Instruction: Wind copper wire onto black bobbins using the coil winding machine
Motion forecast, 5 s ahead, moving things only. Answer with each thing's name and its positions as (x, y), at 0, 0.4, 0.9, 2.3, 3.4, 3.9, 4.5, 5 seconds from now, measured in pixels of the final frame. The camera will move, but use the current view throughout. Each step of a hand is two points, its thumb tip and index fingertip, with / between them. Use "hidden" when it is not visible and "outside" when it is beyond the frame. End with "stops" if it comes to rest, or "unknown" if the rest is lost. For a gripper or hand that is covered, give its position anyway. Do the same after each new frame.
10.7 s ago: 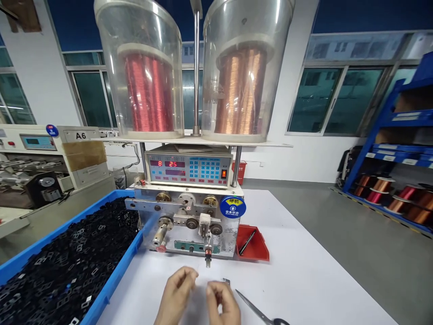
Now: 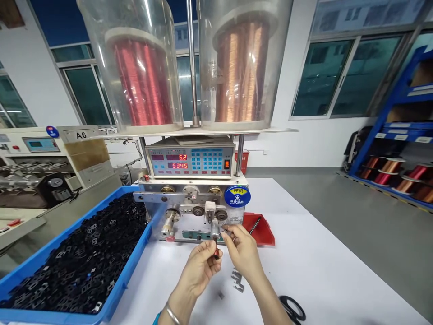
bobbin wound with red copper wire: (216, 254) (217, 252) (218, 251) (218, 255) (217, 257) (218, 272) (225, 268) (222, 267)
left hand: (218, 241)/(214, 249) (219, 241)/(213, 248) (218, 240)/(214, 248) (219, 243)/(218, 250) (220, 243)/(218, 252) (215, 267)/(215, 262) (225, 268)/(223, 258) (226, 269)/(225, 262)
right hand: (225, 233)/(221, 232) (226, 225)/(223, 231) (225, 233)/(219, 234) (224, 249)/(220, 247) (226, 235)/(231, 245) (232, 272)/(232, 267) (228, 261)/(223, 270) (227, 263)/(228, 278)

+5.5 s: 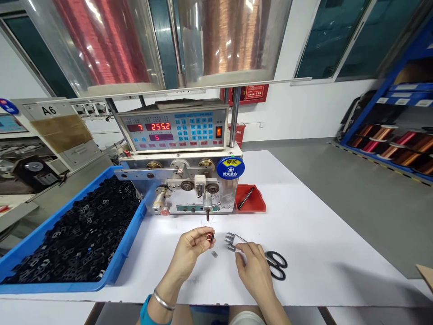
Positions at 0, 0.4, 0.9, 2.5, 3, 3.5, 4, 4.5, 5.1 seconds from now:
silver metal bobbin insert: (231, 248) (231, 245) (217, 243) hidden (210, 243) (210, 244) (211, 245) (207, 240) (212, 233)
left hand: (212, 239)/(212, 231) (213, 243)/(212, 231) (213, 246)/(213, 233) (200, 245)/(207, 231) (207, 245)/(210, 233) (207, 242)/(210, 233) (211, 246)/(212, 235) (213, 246)/(212, 235) (214, 238)/(216, 226)
right hand: (239, 253)/(234, 249) (234, 248)/(231, 253) (221, 248)/(210, 239) unknown

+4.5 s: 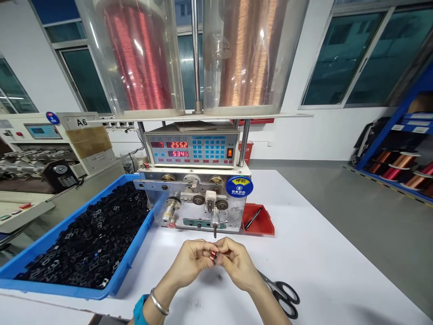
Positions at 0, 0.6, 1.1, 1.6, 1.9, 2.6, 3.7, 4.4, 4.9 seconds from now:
bobbin wound with red copper wire: (213, 255) (219, 250) (227, 250) (232, 252) (236, 254) (226, 260) (221, 264) (196, 259) (184, 257)
black-handled scissors: (277, 291) (277, 291) (277, 291) (277, 291) (277, 291) (274, 287) (253, 258) (275, 273) (279, 275)
silver metal bobbin insert: (214, 257) (219, 251) (228, 250) (233, 252) (238, 254) (226, 260) (221, 264) (197, 259) (185, 257)
left hand: (220, 265)/(219, 254) (221, 256)/(223, 244) (199, 241)/(196, 226) (233, 247)/(234, 249) (236, 245)/(235, 251) (235, 244)/(232, 255) (232, 246)/(229, 257) (188, 253)/(185, 246) (119, 256)/(121, 257)
right hand: (216, 257)/(219, 257) (220, 252)/(216, 248) (227, 253)/(228, 251) (229, 254)/(231, 254) (229, 255)/(230, 247) (284, 283)/(275, 283) (257, 264)/(247, 254) (276, 280)/(270, 276) (231, 290)/(226, 288)

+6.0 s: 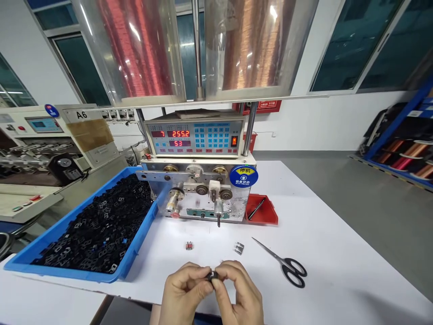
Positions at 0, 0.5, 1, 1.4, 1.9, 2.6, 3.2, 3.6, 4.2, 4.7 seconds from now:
empty black bobbin: (212, 274) (208, 259) (218, 228) (218, 219) stops
small metal retaining clip: (223, 263) (223, 263) (223, 263) (223, 263) (220, 230) (219, 225) stops
left hand: (212, 283)/(208, 271) (211, 268)/(208, 252) (220, 232)/(224, 223) (219, 222)/(209, 219) (218, 221)/(212, 210) (218, 222)/(213, 211) (216, 224)/(213, 217) (219, 223)/(215, 220) (206, 213)/(202, 215) (215, 215)/(206, 218)
right hand: (220, 277)/(216, 276) (215, 275)/(209, 274) (218, 208)/(205, 211) (234, 242)/(231, 246) (223, 236)/(223, 243) (218, 224)/(218, 237) (243, 200)/(236, 208) (225, 221)/(229, 234) (224, 221)/(222, 204) (222, 222)/(221, 204)

